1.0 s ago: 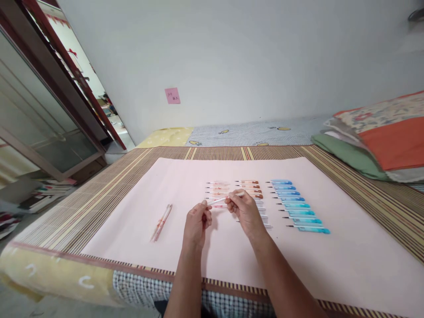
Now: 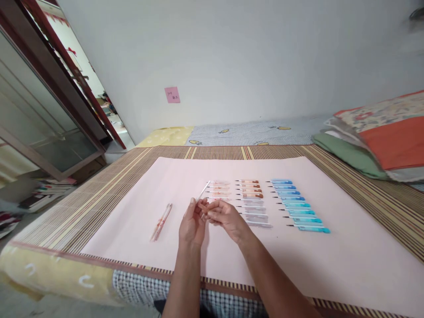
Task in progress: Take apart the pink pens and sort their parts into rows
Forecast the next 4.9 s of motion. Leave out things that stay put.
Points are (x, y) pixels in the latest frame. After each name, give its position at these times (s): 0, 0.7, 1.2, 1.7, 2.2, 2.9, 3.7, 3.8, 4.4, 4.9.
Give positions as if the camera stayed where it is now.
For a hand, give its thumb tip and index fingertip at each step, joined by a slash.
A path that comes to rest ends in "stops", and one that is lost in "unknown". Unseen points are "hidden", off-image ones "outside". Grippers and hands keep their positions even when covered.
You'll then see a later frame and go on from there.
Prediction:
pink pen barrel: (208, 215) (207, 225) (212, 231) (211, 230) (210, 229) (198, 230) (199, 231) (198, 231) (201, 233) (203, 233)
white pen refill: (204, 190) (204, 190) (222, 198) (231, 191) (216, 206) (198, 214) (200, 214) (200, 214) (203, 214) (210, 215)
pink pen nib section: (197, 202) (198, 202) (211, 204) (211, 204) (212, 206) (215, 205) (212, 204) stops
left hand: (196, 196)/(200, 201) (194, 195)/(202, 201) (212, 202)/(213, 207) (211, 202)/(210, 208) (211, 203)/(211, 207) (196, 204)/(197, 204) (196, 205)/(197, 204) (196, 205)/(198, 204) (200, 205)/(200, 205) (204, 208)/(205, 207)
right hand: (206, 212)/(209, 210) (207, 215)/(212, 217) (228, 190)/(228, 197) (240, 186)/(241, 193) (215, 205)/(214, 201) (224, 209)/(223, 211) (226, 209)/(223, 211) (226, 209)/(224, 212) (227, 212)/(223, 211) (214, 216)/(212, 220)

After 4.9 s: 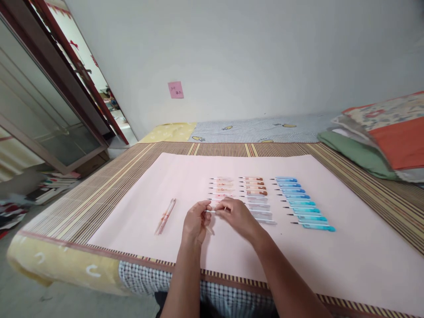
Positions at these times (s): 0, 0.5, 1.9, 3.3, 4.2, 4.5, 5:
pink pen barrel: (207, 228) (201, 225) hidden (202, 222) (223, 208) stops
white pen refill: (214, 210) (222, 207) (223, 208) (219, 207) hidden hidden hidden
left hand: (209, 203)/(209, 203) (198, 202)/(197, 200) unknown
right hand: (218, 211)/(215, 215) (235, 207)/(234, 211) (236, 208)/(237, 213) (200, 225)/(203, 226) (235, 211)/(234, 213) stops

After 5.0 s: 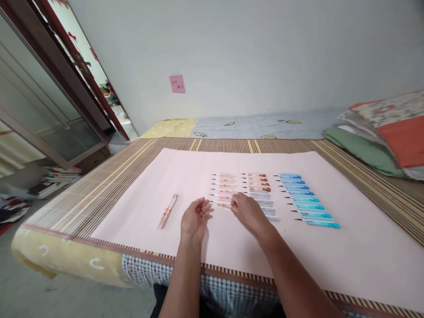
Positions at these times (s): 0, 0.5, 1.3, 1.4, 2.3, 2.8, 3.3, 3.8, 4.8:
left hand: (201, 200)/(204, 199) (201, 200)/(203, 198) (202, 201)/(204, 199) (202, 201)/(204, 199) (211, 204)/(214, 204) (211, 205)/(214, 204) (212, 204)/(214, 204) (212, 203)/(214, 204) (200, 216)/(192, 226)
right hand: (236, 207)/(234, 209) (235, 206)/(236, 209) (227, 204)/(231, 209) (227, 204)/(231, 209) (243, 204)/(239, 207) (240, 206)/(239, 207) (239, 206)/(238, 207) (238, 207)/(239, 207) (260, 180)/(258, 189)

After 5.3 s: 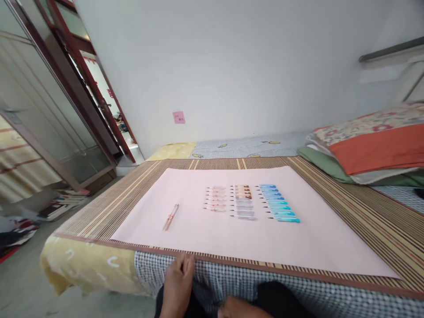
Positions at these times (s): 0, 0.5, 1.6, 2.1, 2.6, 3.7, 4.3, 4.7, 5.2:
pink pen barrel: (172, 217) (172, 217) (172, 215) (172, 214) (196, 214) (211, 209) (222, 204) stops
right hand: outside outside (217, 312)/(220, 309) (218, 313)/(221, 311) (222, 317)/(223, 316) (220, 201)/(225, 212) (219, 201)/(222, 209) stops

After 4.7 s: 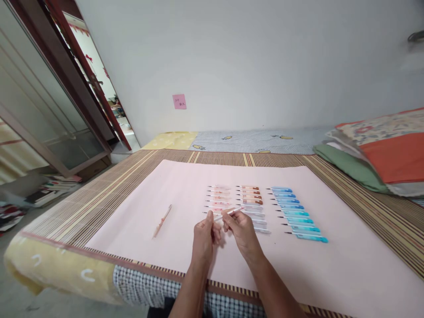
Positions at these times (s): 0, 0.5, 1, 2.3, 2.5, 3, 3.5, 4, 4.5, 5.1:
pink pen barrel: (231, 213) (230, 212) (228, 212) (227, 211) (228, 212) (226, 213) (230, 210) (235, 209) (244, 207) (248, 207)
left hand: (211, 210)/(220, 228) (208, 208)/(217, 224) (207, 209)/(214, 216) (211, 213)/(211, 213) (208, 211)/(207, 222) (206, 211)/(202, 222) (199, 210)/(199, 218) stops
right hand: (221, 211)/(225, 220) (223, 209)/(226, 219) (222, 209)/(225, 219) (220, 210)/(223, 220) (220, 211)/(222, 219) (233, 204)/(224, 210) (239, 201)/(233, 209) (243, 200)/(237, 209) (247, 199)/(241, 206) (250, 199)/(244, 207)

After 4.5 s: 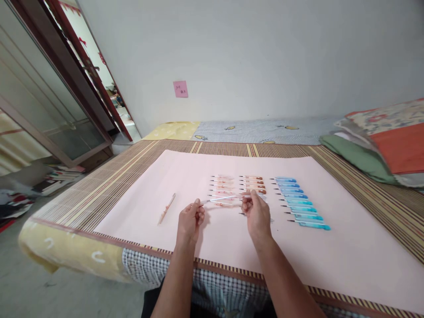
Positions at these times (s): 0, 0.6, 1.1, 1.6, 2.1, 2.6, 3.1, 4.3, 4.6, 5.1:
pink pen barrel: (248, 195) (252, 195) (232, 203) (208, 222) (212, 232) (210, 231) (209, 229) (199, 230) stops
white pen refill: (222, 199) (223, 197) (216, 187) (204, 193) (219, 199) (229, 197) (211, 212) (205, 213) stops
pink pen nib section: (204, 203) (205, 202) (201, 199) (196, 202) (207, 205) (208, 205) (209, 206) (215, 203) stops
left hand: (201, 198)/(201, 206) (201, 197)/(202, 206) (196, 194)/(201, 202) (194, 194)/(199, 201) (207, 197)/(210, 207) (208, 198)/(208, 207) (206, 198)/(212, 207) (198, 208)/(199, 202) (198, 208)/(200, 202) (201, 206)/(202, 203)
right hand: (251, 188)/(244, 195) (254, 188)/(248, 196) (231, 196)/(229, 197) (202, 222)/(209, 220) (224, 199)/(223, 197) (242, 191)/(242, 195) (213, 214)/(214, 215) (228, 212)/(225, 214) (227, 208)/(225, 212) (226, 207)/(225, 211)

